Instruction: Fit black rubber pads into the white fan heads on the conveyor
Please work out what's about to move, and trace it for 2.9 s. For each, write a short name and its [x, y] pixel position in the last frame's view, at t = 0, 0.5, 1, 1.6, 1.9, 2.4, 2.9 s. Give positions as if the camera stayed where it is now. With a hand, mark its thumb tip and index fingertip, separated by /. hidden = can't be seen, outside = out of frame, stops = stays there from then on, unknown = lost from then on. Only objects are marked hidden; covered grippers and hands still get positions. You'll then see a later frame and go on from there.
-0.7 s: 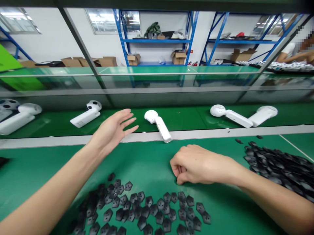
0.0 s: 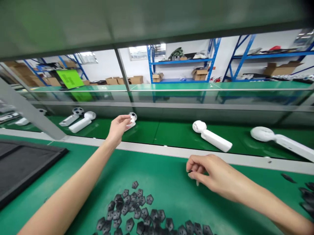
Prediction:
white handheld fan: [83, 121] [89, 119] [100, 110] [183, 147] [194, 153] [190, 153] [188, 152]
black pentagonal rubber pad: [190, 172] [189, 163] [189, 154] [199, 139] [190, 148] [191, 140] [195, 143]
left hand: [133, 120]/[131, 118] [96, 119]/[86, 123] [105, 104]/[103, 113] [179, 140]/[174, 132] [180, 140]/[180, 132] [192, 144]/[182, 136] [189, 140]/[181, 130]
right hand: [192, 174]/[190, 177] [187, 184]/[186, 187] [186, 155]/[180, 156] [193, 148]/[199, 147] [186, 152]/[192, 152] [198, 142]/[189, 144] [196, 145]/[192, 145]

